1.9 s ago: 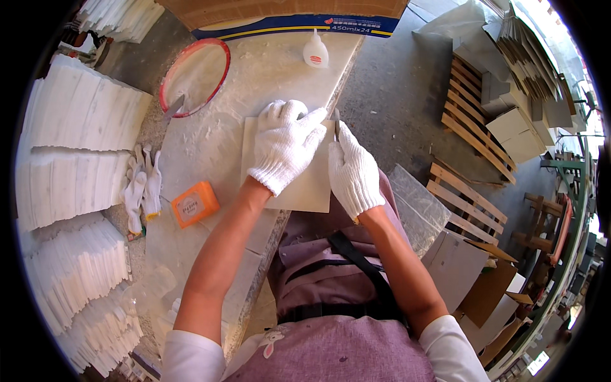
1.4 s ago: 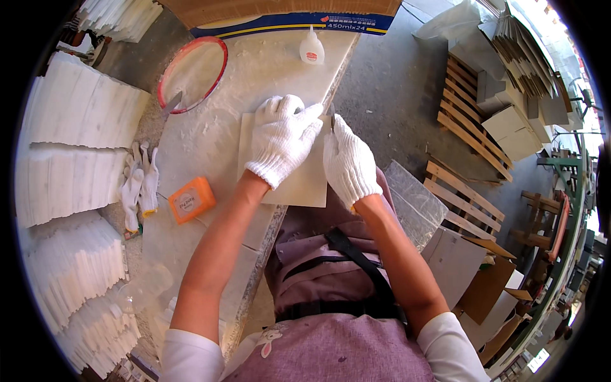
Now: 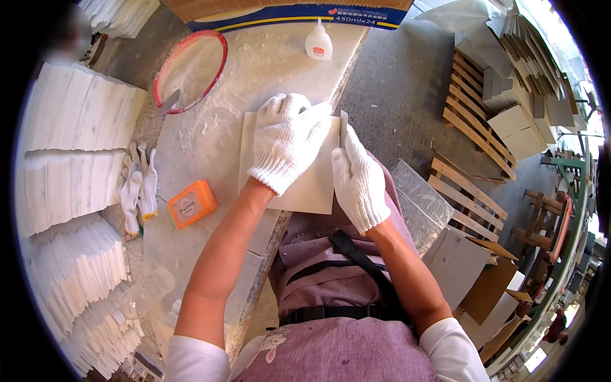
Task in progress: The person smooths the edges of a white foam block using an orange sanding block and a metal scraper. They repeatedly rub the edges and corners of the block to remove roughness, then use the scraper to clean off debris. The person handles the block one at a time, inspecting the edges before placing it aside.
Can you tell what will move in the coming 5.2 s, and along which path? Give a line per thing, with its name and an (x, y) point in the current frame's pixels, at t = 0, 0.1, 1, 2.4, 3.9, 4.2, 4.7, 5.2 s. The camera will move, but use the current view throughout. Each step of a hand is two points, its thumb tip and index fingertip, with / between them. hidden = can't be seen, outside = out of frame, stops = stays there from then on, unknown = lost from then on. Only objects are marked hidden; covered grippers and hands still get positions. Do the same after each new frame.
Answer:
white square block: (305, 180) (306, 180) (302, 168) (298, 176) (242, 149) (242, 154) (254, 165) (254, 163)
flat metal scraper blade: (344, 128) (344, 129) (334, 125) (330, 129) (344, 137) (324, 117) (243, 102) (235, 99)
left hand: (323, 125)/(326, 110) (323, 126)/(327, 110) (318, 124)/(321, 108) (313, 124)/(320, 109) (252, 188)/(219, 126) (250, 194)/(224, 134) (257, 201)/(240, 145) (254, 201)/(239, 146)
right hand: (337, 155)/(347, 126) (336, 156)/(346, 126) (330, 138)/(327, 138) (325, 149)/(333, 127) (346, 159)/(334, 158) (342, 143)/(332, 120) (292, 125)/(275, 95) (295, 120)/(271, 93)

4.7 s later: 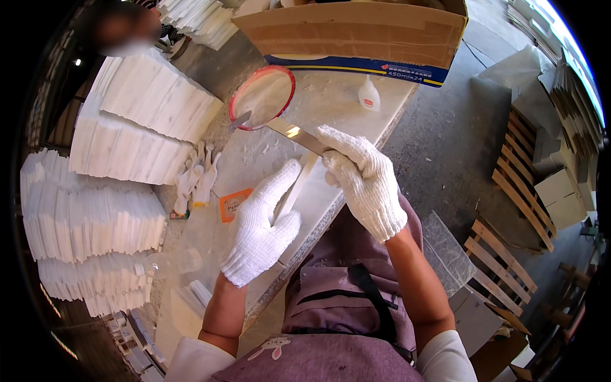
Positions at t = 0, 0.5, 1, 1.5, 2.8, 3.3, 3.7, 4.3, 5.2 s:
white square block: (297, 186) (298, 185) (295, 183) (298, 183) (288, 182) (303, 191) (303, 193) (303, 194) (310, 204)
flat metal scraper blade: (298, 136) (292, 133) (298, 132) (294, 130) (340, 138) (325, 152) (299, 152) (300, 149) (316, 166)
left hand: (292, 215)/(290, 168) (291, 214)/(289, 168) (292, 212)/(286, 168) (291, 214)/(289, 168) (279, 204)/(266, 163) (293, 218)/(289, 180) (294, 216)/(293, 183) (297, 218)/(292, 182) (302, 214)/(296, 178)
right hand: (332, 161)/(324, 136) (335, 158)/(320, 133) (335, 165)/(321, 134) (332, 153)/(319, 129) (348, 171)/(346, 145) (359, 167)/(349, 154) (341, 171)/(330, 148) (341, 173)/(331, 151) (341, 200)/(338, 170)

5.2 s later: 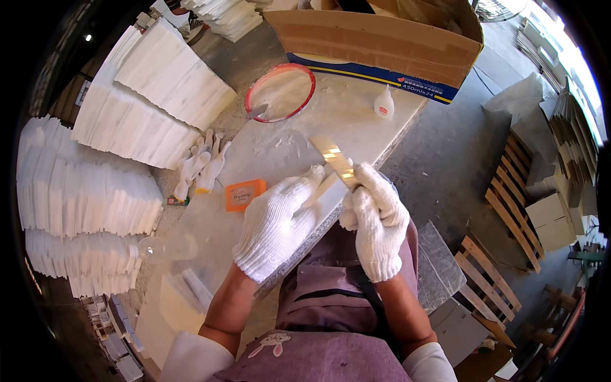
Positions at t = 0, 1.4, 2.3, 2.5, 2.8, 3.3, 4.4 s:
white square block: (325, 198) (305, 174) (315, 182) (317, 183) (319, 184) (320, 188) (334, 172)
flat metal scraper blade: (336, 161) (333, 129) (331, 157) (326, 160) (324, 162) (322, 174) (417, 195)
left hand: (315, 207)/(314, 172) (303, 194)/(293, 163) (305, 203)/(301, 172) (308, 202)/(301, 177) (307, 205)/(302, 180) (310, 207)/(305, 182) (363, 205)/(369, 176)
right hand: (357, 196)/(356, 168) (342, 158)/(340, 139) (370, 164)/(358, 147) (369, 159)/(350, 146) (367, 151)/(345, 142) (363, 156)/(345, 148) (402, 211)/(394, 211)

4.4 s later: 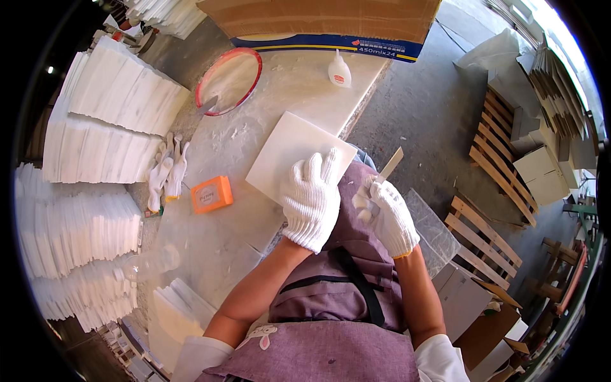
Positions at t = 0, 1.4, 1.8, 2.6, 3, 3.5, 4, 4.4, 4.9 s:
white square block: (295, 155) (317, 190) stops
flat metal scraper blade: (390, 165) (358, 148) (358, 148) (357, 144) (358, 142) (355, 139) (359, 151) (357, 149) (355, 144)
left hand: (333, 184)/(333, 153) (331, 141)/(330, 119) (331, 140)/(327, 122) (333, 142)/(328, 134) (333, 142)/(329, 128) (333, 143)/(331, 131) (333, 146)/(329, 134) stops
right hand: (375, 184)/(368, 185) (353, 177)/(362, 143) (353, 177)/(363, 143) (350, 168)/(362, 142) (349, 165)/(363, 140) (352, 158)/(360, 137) (350, 176)/(364, 147) (347, 174)/(363, 146) (349, 162)/(359, 140)

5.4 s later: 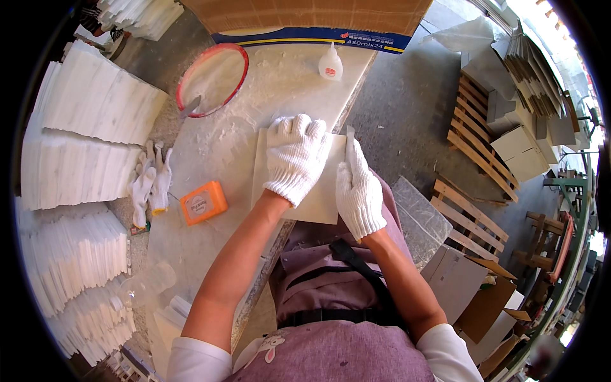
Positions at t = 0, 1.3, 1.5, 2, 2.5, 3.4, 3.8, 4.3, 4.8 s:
right hand: (342, 167)/(354, 139) (346, 170)/(356, 140) (345, 171)/(355, 141) (345, 172)/(355, 140) (345, 171)/(353, 142) (342, 172)/(353, 143) (344, 173)/(349, 147) (344, 174)/(354, 146) (343, 174)/(348, 149)

